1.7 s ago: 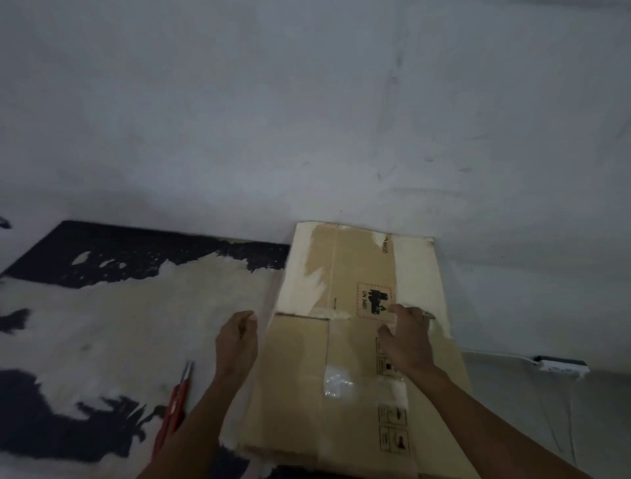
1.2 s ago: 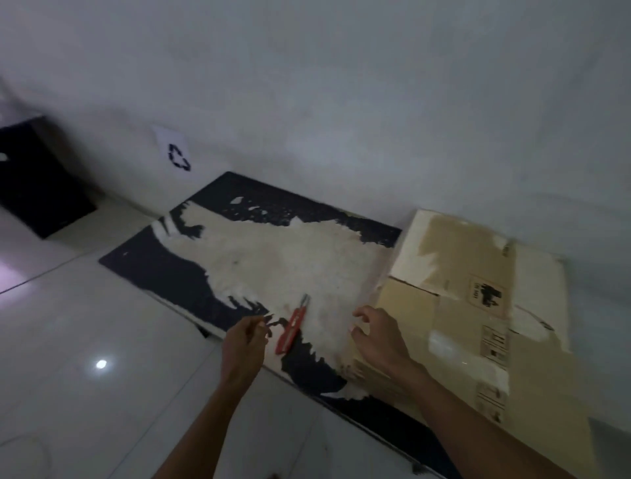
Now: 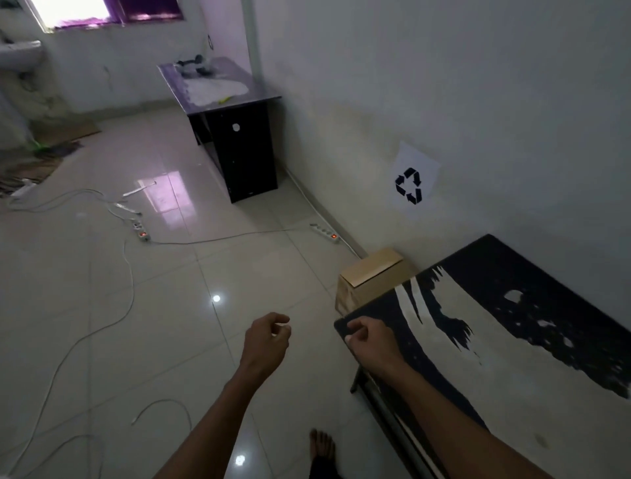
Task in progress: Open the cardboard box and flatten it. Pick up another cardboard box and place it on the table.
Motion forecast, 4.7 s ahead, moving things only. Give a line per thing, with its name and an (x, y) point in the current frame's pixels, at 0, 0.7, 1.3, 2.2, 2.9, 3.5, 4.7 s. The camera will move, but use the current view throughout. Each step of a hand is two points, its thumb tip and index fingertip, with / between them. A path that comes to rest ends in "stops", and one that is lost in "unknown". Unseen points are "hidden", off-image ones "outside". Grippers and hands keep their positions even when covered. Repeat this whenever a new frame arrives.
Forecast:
brown cardboard box with white label: (373, 281) (373, 281) (373, 281) (379, 279) (377, 217) (391, 213) (573, 300)
left hand: (285, 327)/(288, 320) (294, 223)/(296, 224) (324, 224)/(326, 225) (355, 272)/(358, 268) (354, 202)/(354, 201) (354, 168)/(368, 202) (601, 305)/(586, 256)
right hand: (348, 340)/(349, 326) (325, 250)/(329, 250) (352, 249)/(355, 250) (371, 290)/(385, 306) (374, 229)/(388, 244) (377, 234)/(395, 255) outside/(577, 348)

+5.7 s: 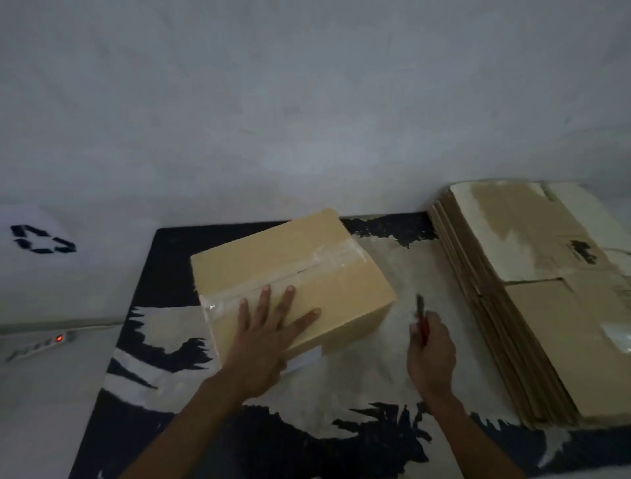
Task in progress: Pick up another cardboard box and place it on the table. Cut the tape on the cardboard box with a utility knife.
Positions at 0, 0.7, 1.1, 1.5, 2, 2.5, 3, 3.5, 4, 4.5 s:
brown cardboard box with white label: (294, 291) (279, 298) (271, 296) (277, 301) (282, 301) (285, 301) (287, 305) (260, 299) stops
red utility knife: (423, 326) (247, 297) (236, 290) (240, 281) (270, 283) (321, 278) (373, 282) (334, 295) (368, 309) (388, 331)
left hand: (289, 357)/(313, 303) (210, 313)/(192, 292) (211, 313)/(188, 281) (210, 314)/(195, 279) (210, 313)/(196, 279) (214, 307)/(203, 275) (244, 299)/(232, 267) (264, 289)/(249, 258) stops
right hand: (416, 326)/(415, 323) (216, 292)/(218, 295) (208, 289)/(205, 289) (208, 290)/(204, 286) (235, 288)/(231, 286) (291, 282)/(285, 282) (337, 282)/(326, 278) (297, 289)/(293, 287) (326, 297)/(322, 288) (347, 316)/(337, 292)

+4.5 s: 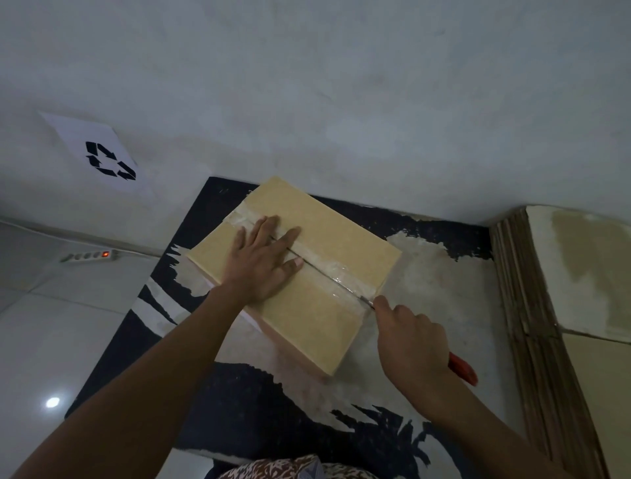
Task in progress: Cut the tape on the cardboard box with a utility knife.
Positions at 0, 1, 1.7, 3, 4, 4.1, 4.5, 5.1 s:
brown cardboard box with white label: (298, 269) (285, 266) (281, 267) (284, 265) (292, 261) (291, 259) (290, 257) (299, 262)
red utility knife: (424, 344) (378, 361) (351, 357) (385, 342) (331, 319) (328, 313) (331, 320) (336, 329)
left hand: (301, 258)/(297, 223) (287, 346)/(268, 285) (269, 345)/(259, 288) (270, 335)/(260, 285) (302, 334)/(280, 288) (305, 332)/(282, 287) stops
right hand: (381, 315)/(377, 287) (341, 348)/(334, 335) (300, 357)/(307, 341) (330, 339)/(329, 322) (326, 322)/(319, 300) (326, 313)/(322, 295) (324, 303)/(320, 293) (342, 343)/(341, 300)

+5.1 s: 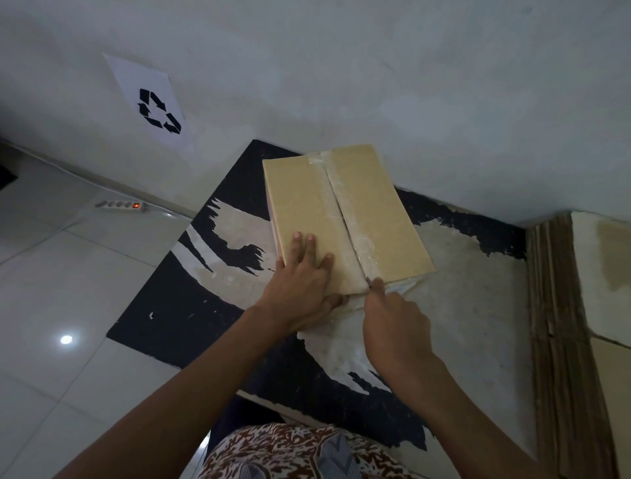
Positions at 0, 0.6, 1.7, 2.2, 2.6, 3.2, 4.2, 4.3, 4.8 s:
brown cardboard box with white label: (345, 225) (366, 244) (362, 276) (352, 271) (342, 252) stops
red utility knife: (375, 291) (402, 324) (477, 304) (430, 331) (404, 347) (404, 351) (412, 353) (422, 354) (429, 337)
left hand: (345, 294)/(326, 249) (351, 317)/(341, 265) (310, 273)/(283, 239) (332, 269)/(266, 225) (332, 266)/(300, 236) (325, 323)/(321, 265) (323, 323)/(321, 265) (322, 322)/(320, 266) (320, 322)/(317, 269)
right hand: (380, 305)/(382, 265) (400, 328)/(401, 320) (434, 300)/(454, 308) (398, 316)/(431, 288) (370, 341)/(379, 324) (352, 341)/(356, 341) (354, 352)/(361, 345) (362, 348)/(368, 345) (368, 318)/(375, 326)

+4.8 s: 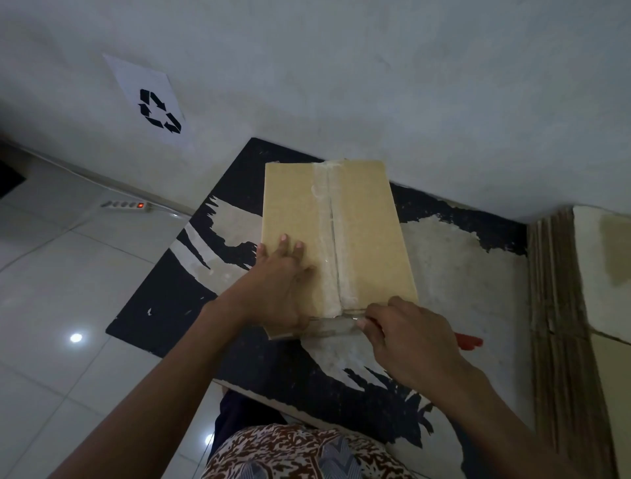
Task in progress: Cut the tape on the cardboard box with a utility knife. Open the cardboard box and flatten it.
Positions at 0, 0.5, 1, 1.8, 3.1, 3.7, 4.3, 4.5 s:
brown cardboard box with white label: (335, 247) (334, 246) (333, 246) (334, 244) (323, 243) (329, 245) (326, 268) (325, 254)
red utility knife: (419, 331) (445, 328) (425, 331) (431, 383) (441, 386) stops
left hand: (313, 317)/(311, 265) (312, 315)/(313, 262) (307, 313)/(307, 266) (329, 324)/(340, 267) (219, 275)/(194, 273) (259, 219)/(259, 206) (320, 359)/(323, 319) (320, 314)/(319, 312)
right hand: (359, 312)/(367, 321) (378, 308)/(389, 321) (366, 309)/(375, 321) (430, 349)/(428, 350) (430, 300)/(420, 304) (411, 266)/(425, 294) (374, 278)/(422, 255) (385, 293)/(418, 258)

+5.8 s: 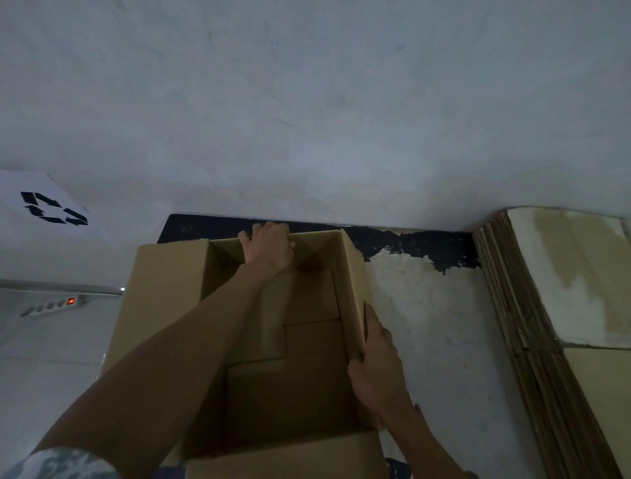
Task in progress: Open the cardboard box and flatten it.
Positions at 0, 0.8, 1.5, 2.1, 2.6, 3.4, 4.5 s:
brown cardboard box with white label: (271, 351) (279, 344) (240, 339) (247, 340) (246, 338) (248, 340) (266, 357)
left hand: (290, 242)/(286, 234) (265, 295)/(274, 283) (181, 305)/(218, 307) (210, 301)/(216, 291) (208, 274)/(201, 262) (175, 436)/(209, 325) (179, 329)/(168, 304)
right hand: (351, 351)/(372, 299) (368, 348)/(353, 369) (229, 347)/(238, 328) (321, 312)/(311, 320) (312, 458)/(295, 372) (319, 424)/(298, 391) (336, 363)/(372, 332)

